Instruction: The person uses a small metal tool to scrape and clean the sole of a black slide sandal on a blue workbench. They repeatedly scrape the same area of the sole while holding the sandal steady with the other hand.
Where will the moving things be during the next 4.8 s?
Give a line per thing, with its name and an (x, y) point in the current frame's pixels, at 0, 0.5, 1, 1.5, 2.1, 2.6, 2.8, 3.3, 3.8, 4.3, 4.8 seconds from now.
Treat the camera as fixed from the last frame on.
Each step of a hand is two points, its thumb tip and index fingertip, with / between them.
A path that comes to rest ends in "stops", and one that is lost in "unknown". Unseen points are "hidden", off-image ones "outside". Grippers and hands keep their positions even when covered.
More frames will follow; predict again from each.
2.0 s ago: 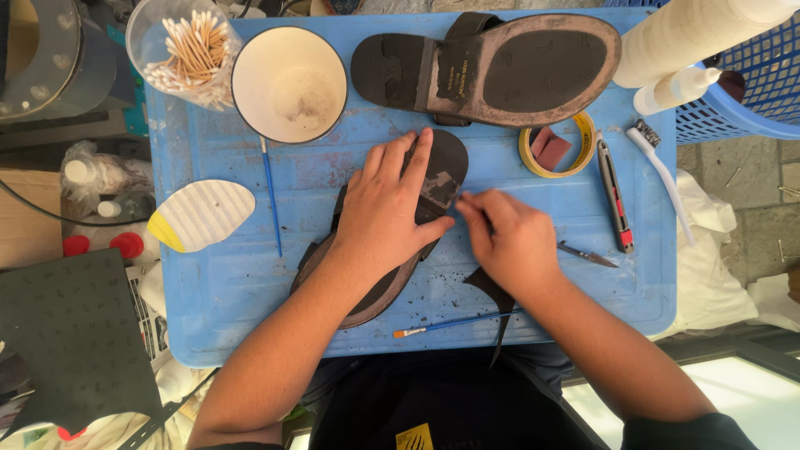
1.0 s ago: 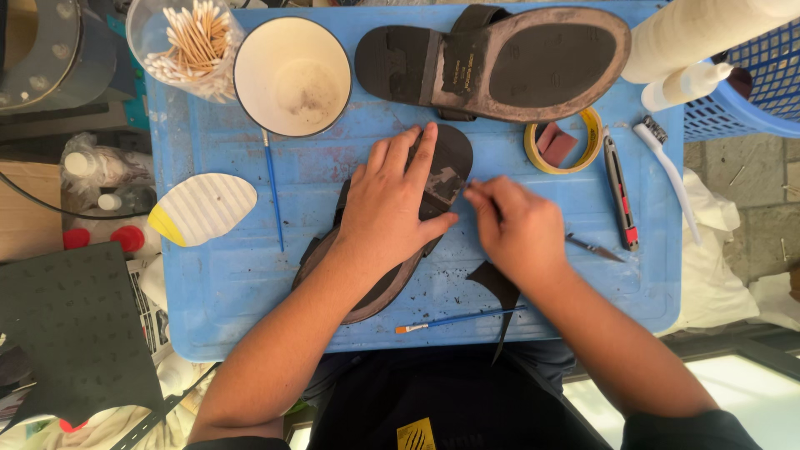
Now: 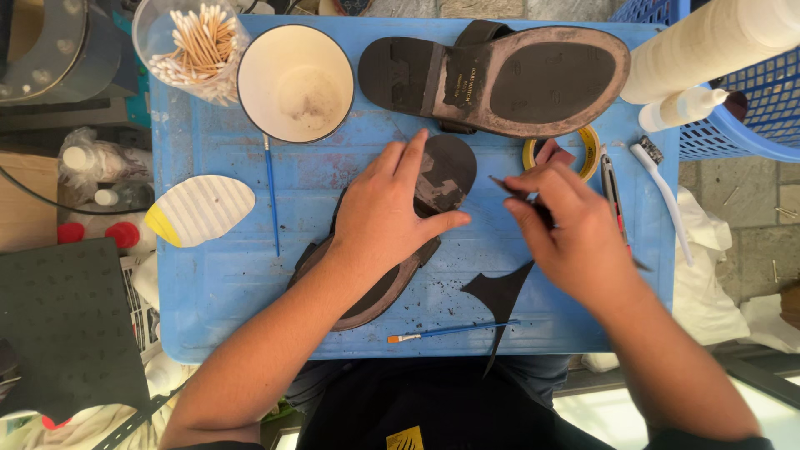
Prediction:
thin metal scraping tool: (569, 222) (582, 175) (569, 211) (549, 222) (546, 227) (544, 228) (543, 234) (542, 231) (543, 226) (545, 230) (545, 236)
left hand: (470, 227)/(420, 129) (470, 216)/(478, 185) (448, 281)/(458, 184) (452, 272)/(454, 179) stops
right hand: (509, 205)/(513, 182) (535, 162)/(532, 165) (495, 229)/(500, 211) (475, 255)/(474, 237) (468, 252)/(476, 241) (471, 255)/(474, 243) (461, 244)/(472, 235) (463, 254)/(471, 241) (464, 258)/(472, 243) (461, 244)/(472, 235) (462, 241)/(475, 234)

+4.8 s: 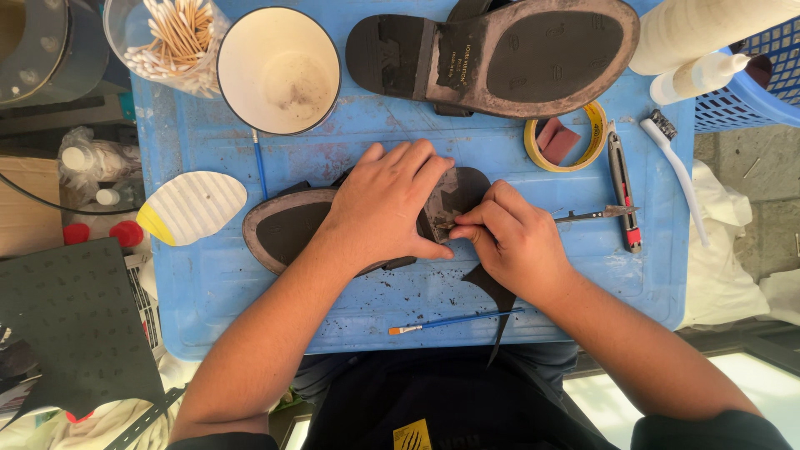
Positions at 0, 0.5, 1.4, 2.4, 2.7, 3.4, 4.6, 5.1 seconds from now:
thin metal scraping tool: (541, 221) (543, 209) (547, 206) (543, 208) (547, 208) (546, 212) (557, 202) (555, 201)
left hand: (444, 263)/(445, 164) (445, 264)/(444, 165) (445, 266)/(444, 164) (444, 266)/(443, 165) (445, 266)/(444, 165) (446, 266)/(443, 165) (452, 222)/(453, 164) (439, 264)/(460, 162)
right hand: (456, 228)/(469, 221) (461, 238)/(469, 224) (463, 235)/(471, 223) (459, 240)/(469, 225) (461, 226)/(471, 214) (458, 220)/(471, 213) (480, 226)/(478, 214) (463, 217)/(463, 207)

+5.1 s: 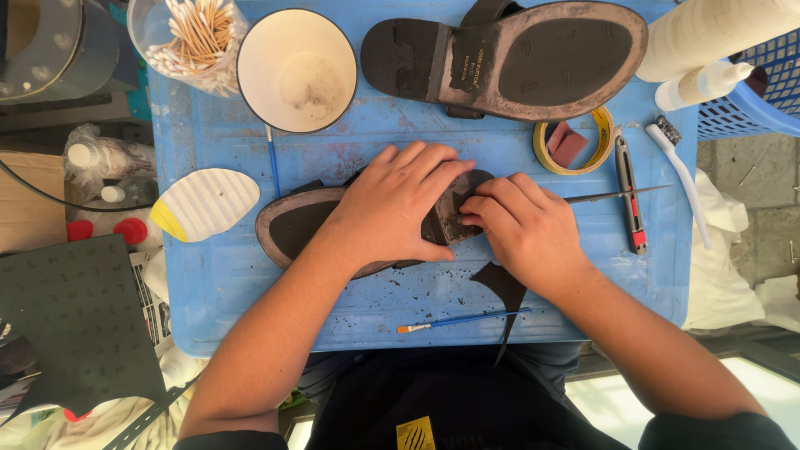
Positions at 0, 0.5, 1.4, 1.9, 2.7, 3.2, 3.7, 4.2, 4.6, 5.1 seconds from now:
thin metal scraping tool: (562, 202) (555, 203) (558, 210) (558, 219) (558, 211) (563, 211) (565, 219) (564, 215) (563, 221) (588, 214)
right hand: (471, 218)/(472, 208) (466, 216)/(460, 205) (471, 220)/(461, 210) (474, 236)/(464, 227) (473, 219)/(465, 210) (477, 224)/(469, 216) (479, 231)/(468, 223) (478, 222)/(469, 214) (478, 239)/(466, 230) (528, 198)/(551, 195)

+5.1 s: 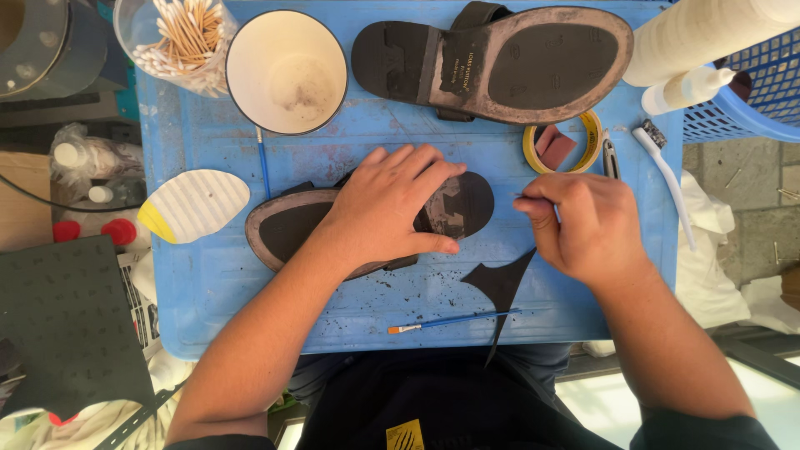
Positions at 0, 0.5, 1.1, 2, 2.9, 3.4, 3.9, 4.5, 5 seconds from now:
black slide sandal: (370, 225) (371, 225) (380, 242) stops
thin metal scraping tool: (578, 212) (567, 197) (562, 200) (537, 213) (534, 209) (534, 207) (532, 209) (529, 214) (522, 217)
left hand: (454, 257)/(461, 170) (459, 222)/(469, 167) (451, 230)/(434, 118) (440, 234)/(437, 132) stops
right hand: (519, 197)/(542, 194) (505, 186)/(515, 169) (496, 190)/(499, 171) (452, 210)/(461, 204) (456, 195)/(460, 187) (454, 191)/(461, 186) (456, 193)/(459, 190) (449, 203)/(456, 198) (451, 208)/(459, 202)

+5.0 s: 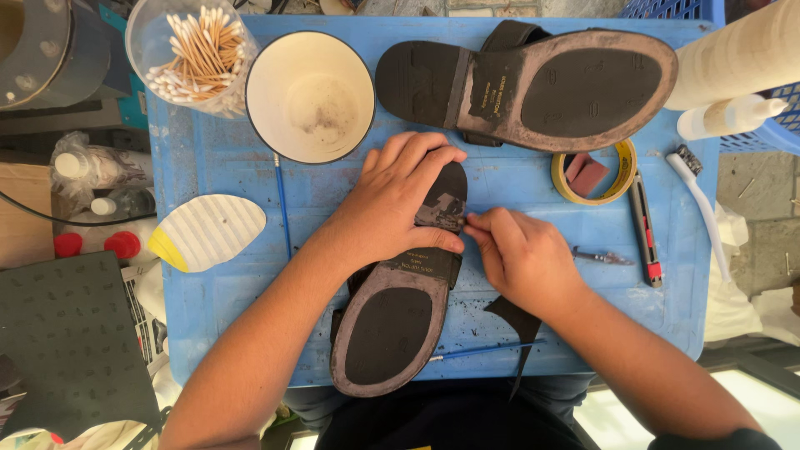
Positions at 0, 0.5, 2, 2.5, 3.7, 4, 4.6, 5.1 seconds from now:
right hand: (474, 232)/(483, 226) (477, 230)/(483, 228) (481, 217)/(488, 214) (485, 224)/(480, 219) (485, 238)/(475, 225) (492, 227)/(483, 218) (481, 234)/(475, 226) (489, 230)/(477, 223)

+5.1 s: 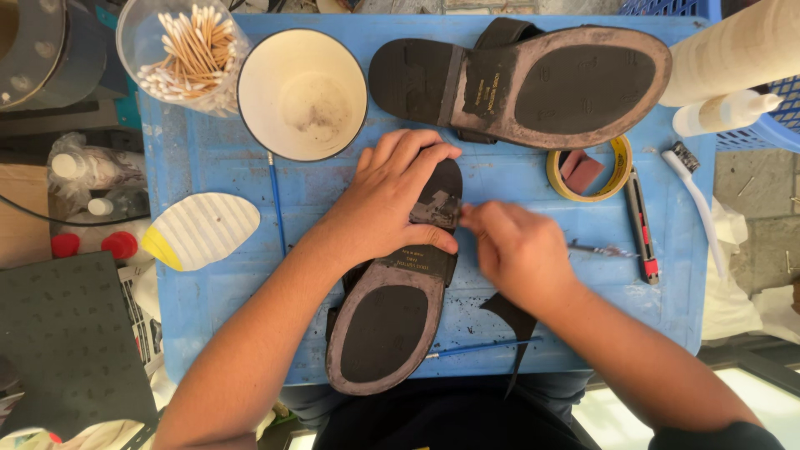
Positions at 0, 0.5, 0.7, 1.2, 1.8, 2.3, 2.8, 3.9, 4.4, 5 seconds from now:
black slide sandal: (395, 265) (396, 263) (397, 263) (394, 263) (393, 264) (393, 262) (393, 263) (380, 246) stops
thin metal scraping tool: (550, 238) (556, 231) (554, 231) (553, 228) (550, 224) (550, 218) (558, 225) (565, 253) (576, 233) (582, 229)
left hand: (454, 257)/(452, 151) (454, 258)/(452, 152) (454, 258)/(453, 151) (459, 249)/(455, 149) (447, 177)/(450, 156) (434, 235)/(438, 198) (421, 250)/(412, 232) (451, 276)/(470, 182) stops
right hand: (483, 225)/(471, 217) (483, 212)/(482, 204) (482, 211)/(483, 205) (480, 210)/(483, 203) (486, 217)/(487, 194) (501, 211)/(500, 189) (513, 223)/(511, 199) (505, 254)/(507, 237) (512, 249)/(497, 238) (510, 243)/(490, 237)

